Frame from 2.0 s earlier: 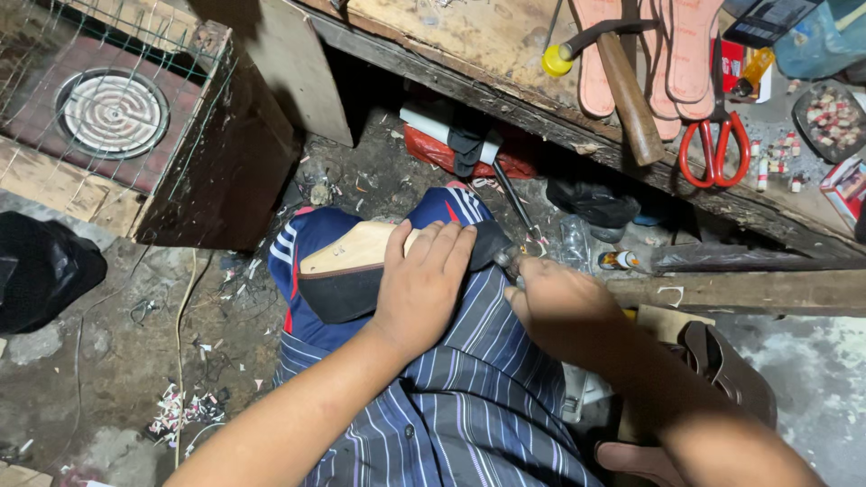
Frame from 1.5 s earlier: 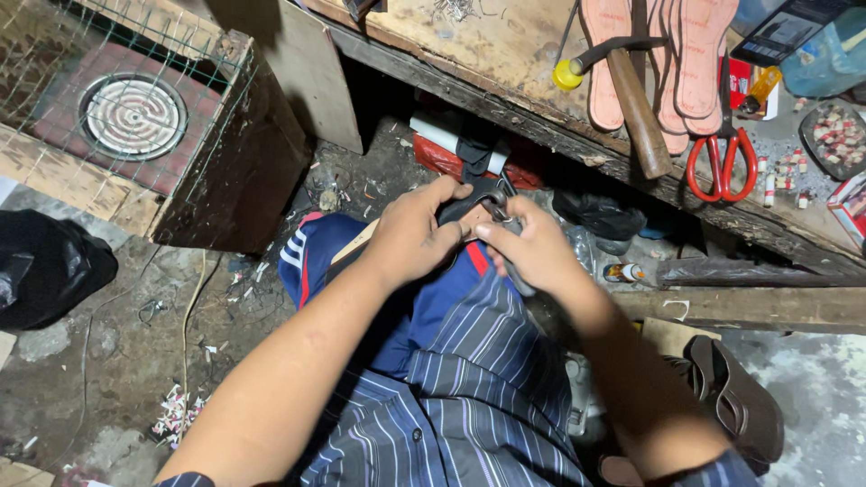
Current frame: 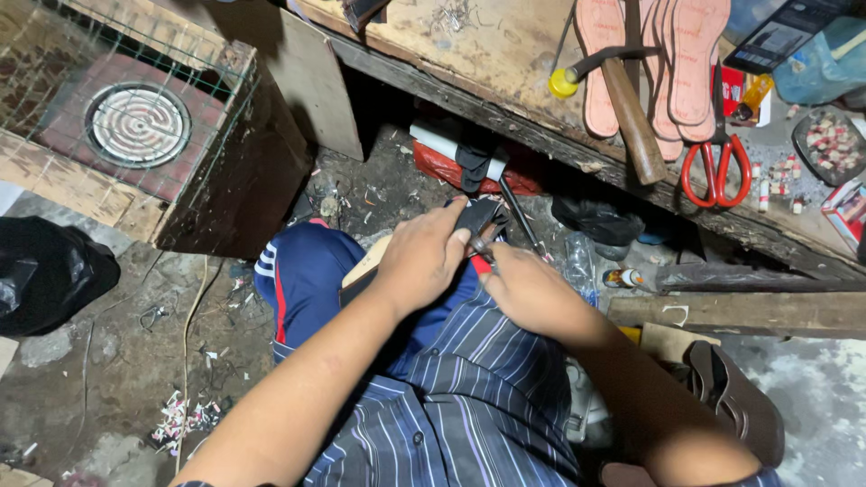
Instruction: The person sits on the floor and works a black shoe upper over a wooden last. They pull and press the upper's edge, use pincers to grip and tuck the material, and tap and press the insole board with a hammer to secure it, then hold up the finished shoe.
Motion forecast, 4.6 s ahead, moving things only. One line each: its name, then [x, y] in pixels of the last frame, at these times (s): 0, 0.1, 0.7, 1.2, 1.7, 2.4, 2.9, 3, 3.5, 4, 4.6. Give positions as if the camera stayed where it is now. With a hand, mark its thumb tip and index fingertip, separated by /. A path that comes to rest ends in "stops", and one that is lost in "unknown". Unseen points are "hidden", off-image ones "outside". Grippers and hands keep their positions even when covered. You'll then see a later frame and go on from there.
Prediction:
black shoe upper on wooden last: [422, 248] [423, 248] [421, 247] [422, 255] [425, 256] [422, 257] [422, 266] [422, 268] [424, 270] [422, 275] [418, 277]
metal pincers with grey handles: [490, 260] [503, 253] [504, 250] [506, 248] [500, 260] [503, 263] [515, 265] [511, 265] [509, 269] [508, 274] [501, 276]
left hand: [463, 232]/[460, 196] [465, 239]/[461, 197] [467, 243]/[476, 202] [475, 251]/[488, 207] [479, 244]/[486, 206] [471, 246]/[477, 208] [481, 249]/[470, 230] [481, 252]/[469, 234] [481, 259]/[473, 234] [487, 264]/[478, 241] [486, 256]/[483, 241]
right hand: [487, 274]/[495, 254] [494, 268]/[496, 241] [483, 245]/[493, 237] [511, 260]/[516, 244] [506, 284]/[518, 268] [488, 263]/[498, 250] [507, 279]/[516, 266] [509, 278]/[522, 266] [507, 282]/[518, 274] [509, 284]/[520, 277] [496, 291]/[505, 277]

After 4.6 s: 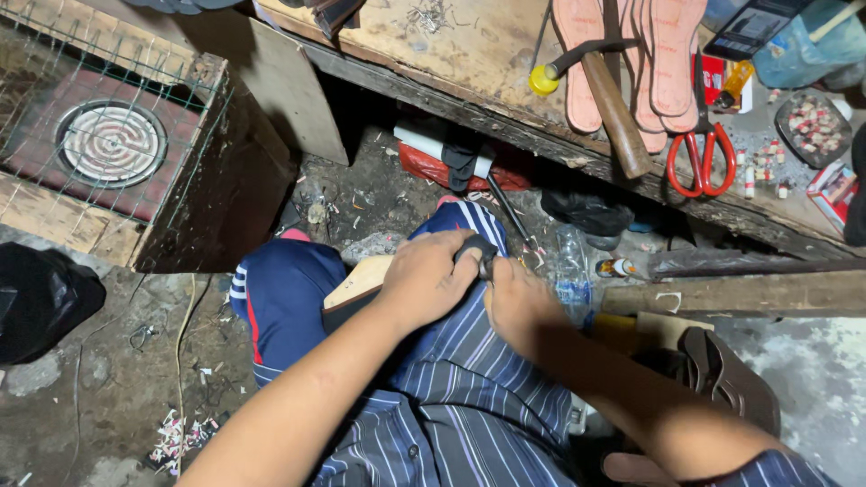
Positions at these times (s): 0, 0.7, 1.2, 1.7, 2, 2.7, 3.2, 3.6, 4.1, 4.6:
black shoe upper on wooden last: [406, 280] [417, 277] [414, 280] [417, 286] [416, 291] [419, 293] [420, 285] [419, 284] [424, 288] [425, 273]
metal pincers with grey handles: [491, 273] [495, 270] [488, 277] [492, 287] [513, 292] [511, 297] [505, 293] [504, 294] [496, 314] [496, 354]
left hand: [474, 256]/[471, 240] [477, 259]/[471, 239] [475, 262]/[476, 250] [478, 276]/[479, 254] [480, 284]/[477, 258] [479, 289]/[480, 261] [471, 280]/[476, 256] [471, 280]/[475, 256] [474, 283]/[479, 262] [470, 261]/[465, 254]
right hand: [487, 288]/[495, 274] [496, 292]/[506, 277] [494, 293]/[502, 283] [493, 308]/[499, 299] [504, 311]/[507, 297] [498, 314]/[507, 309] [490, 317]/[495, 300] [491, 313]/[496, 314] [468, 332]/[495, 351] [464, 359]/[492, 358]

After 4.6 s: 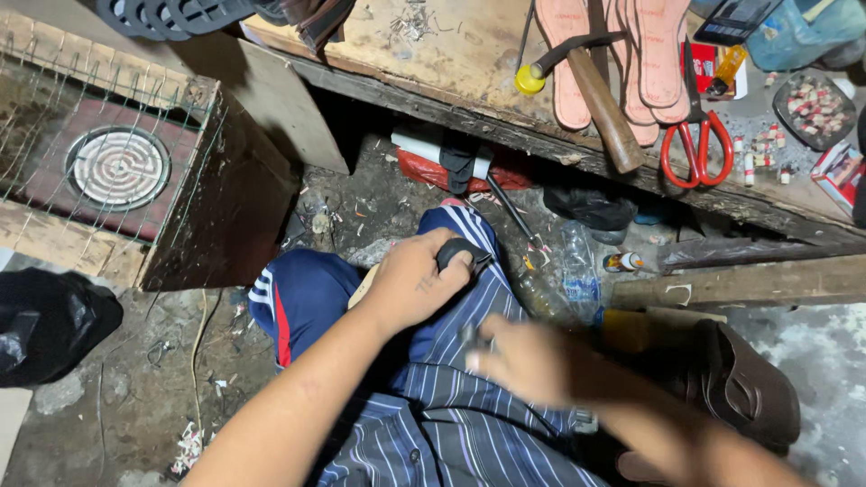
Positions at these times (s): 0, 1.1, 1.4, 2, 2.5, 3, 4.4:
black shoe upper on wooden last: [422, 277] [430, 282] [431, 282] [417, 290] [410, 301] [413, 299] [281, 247]
wooden-handled hammer: [599, 95] [576, 235] [529, 254] [499, 243] [445, 230] [539, 234] [534, 77]
left hand: [466, 263]/[462, 256] [457, 269]/[458, 270] [458, 267]/[456, 268] [432, 240]/[435, 207] [417, 248]/[420, 231] [417, 274]/[418, 234] [285, 251]/[228, 183]
right hand: [466, 361]/[495, 358] [550, 290]/[578, 254] [525, 292]/[533, 261] [495, 270]/[504, 232] [459, 267]/[471, 256] [466, 269]/[477, 258] [541, 171]/[570, 159]

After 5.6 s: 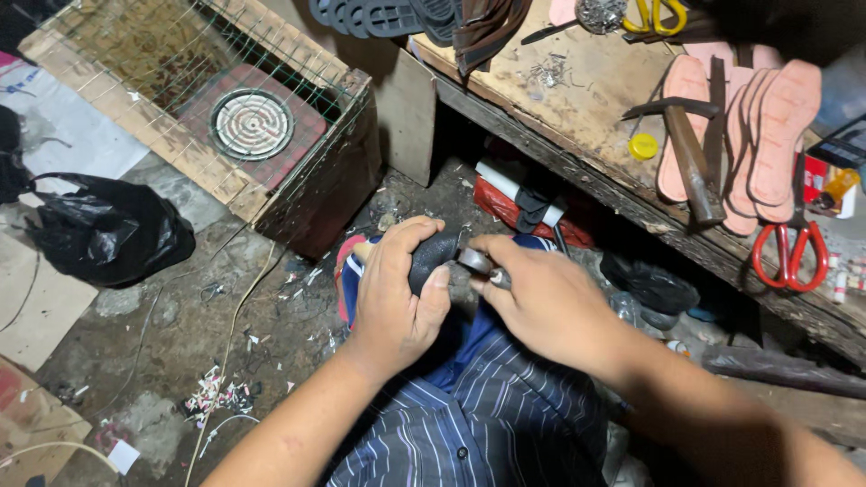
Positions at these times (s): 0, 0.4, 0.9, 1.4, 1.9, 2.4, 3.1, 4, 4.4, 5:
black shoe upper on wooden last: [433, 271] [450, 255] [389, 239] [401, 253] [414, 257] [393, 244] [391, 252] [386, 257] [386, 255] [392, 259]
metal pincers with grey handles: [495, 273] [512, 259] [429, 246] [441, 289] [464, 272] [421, 267] [438, 277] [416, 301] [428, 282] [416, 302]
left hand: [444, 270]/[428, 226] [467, 260]/[453, 212] [382, 219]/[383, 189] [394, 242]/[406, 217] [413, 255]/[419, 222] [388, 233]/[394, 206] [387, 247]/[388, 221] [381, 246]/[389, 228] [379, 253]/[385, 224] [384, 251]/[394, 224]
right hand: [477, 288]/[477, 248] [526, 280]/[536, 256] [426, 255]/[438, 229] [424, 326]/[425, 294] [458, 298]/[447, 245] [409, 267]/[417, 241] [433, 306]/[427, 269] [410, 329]/[406, 299] [428, 313]/[415, 270] [410, 324]/[426, 292]

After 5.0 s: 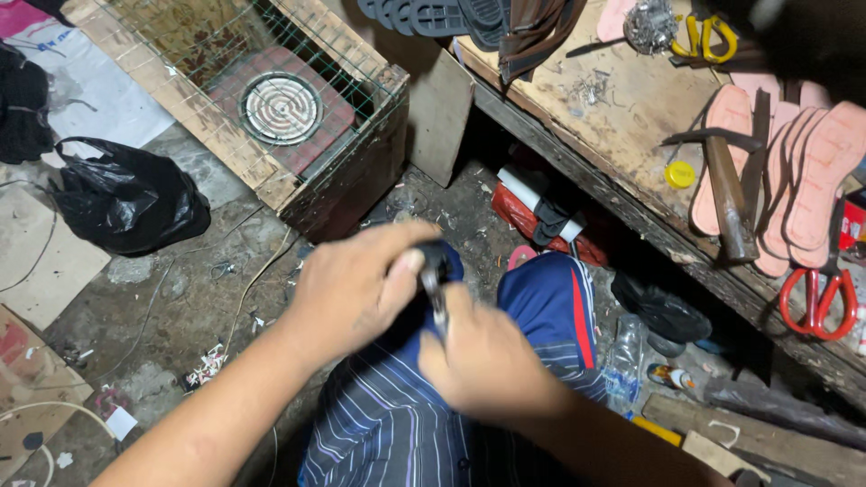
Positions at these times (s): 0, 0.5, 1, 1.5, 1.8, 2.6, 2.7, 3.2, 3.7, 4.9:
black shoe upper on wooden last: [422, 265] [407, 271] [402, 255] [401, 269] [405, 269] [404, 268] [404, 270] [408, 266] [417, 267] [416, 261]
metal pincers with grey handles: [438, 308] [449, 324] [436, 292] [427, 317] [444, 337] [419, 325] [414, 330] [434, 339] [449, 316] [440, 305]
left hand: [415, 257]/[427, 230] [408, 266]/[413, 241] [406, 250]/[403, 221] [393, 264]/[400, 242] [394, 269]/[401, 241] [398, 273]/[406, 247] [396, 280]/[400, 255] [400, 281]/[393, 252] [416, 282]/[400, 251] [415, 270]/[406, 247]
right hand: [428, 330]/[447, 299] [429, 346]/[416, 339] [413, 287]/[426, 278] [414, 349]/[408, 319] [433, 360]/[410, 339] [414, 347]/[426, 310] [417, 363]/[431, 325] [428, 359]/[396, 324] [440, 333]/[432, 313] [426, 316]/[431, 299]

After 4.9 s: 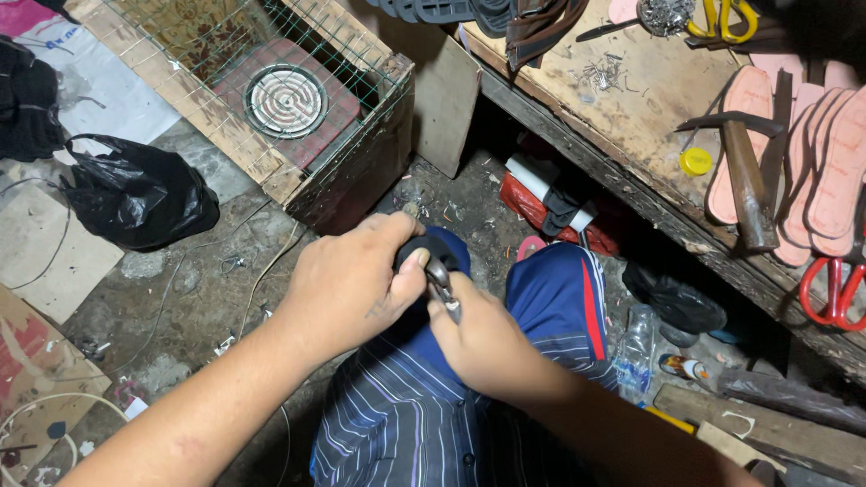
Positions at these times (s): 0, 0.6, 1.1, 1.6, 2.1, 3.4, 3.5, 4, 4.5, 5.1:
black shoe upper on wooden last: [422, 254] [411, 257] [404, 261] [419, 259] [404, 256] [390, 253] [387, 251] [386, 255] [380, 250] [403, 264]
metal pincers with grey handles: [448, 298] [433, 323] [432, 318] [441, 303] [436, 313] [406, 297] [396, 294] [397, 327] [375, 304] [562, 362]
left hand: [421, 263]/[412, 239] [404, 252]/[387, 235] [393, 247]/[369, 235] [420, 272]/[404, 247] [402, 268]/[380, 249] [380, 265]/[339, 254] [380, 261]/[340, 252] [376, 262]/[338, 252] [367, 248]/[314, 242] [382, 253]/[357, 217]
right hand: [433, 309]/[438, 292] [418, 321]/[393, 314] [422, 340]/[404, 320] [429, 313]/[432, 289] [419, 324]/[412, 318] [390, 299]/[409, 291] [389, 298]/[406, 285] [384, 308]/[363, 311] [374, 321]/[380, 281] [605, 346]/[619, 306]

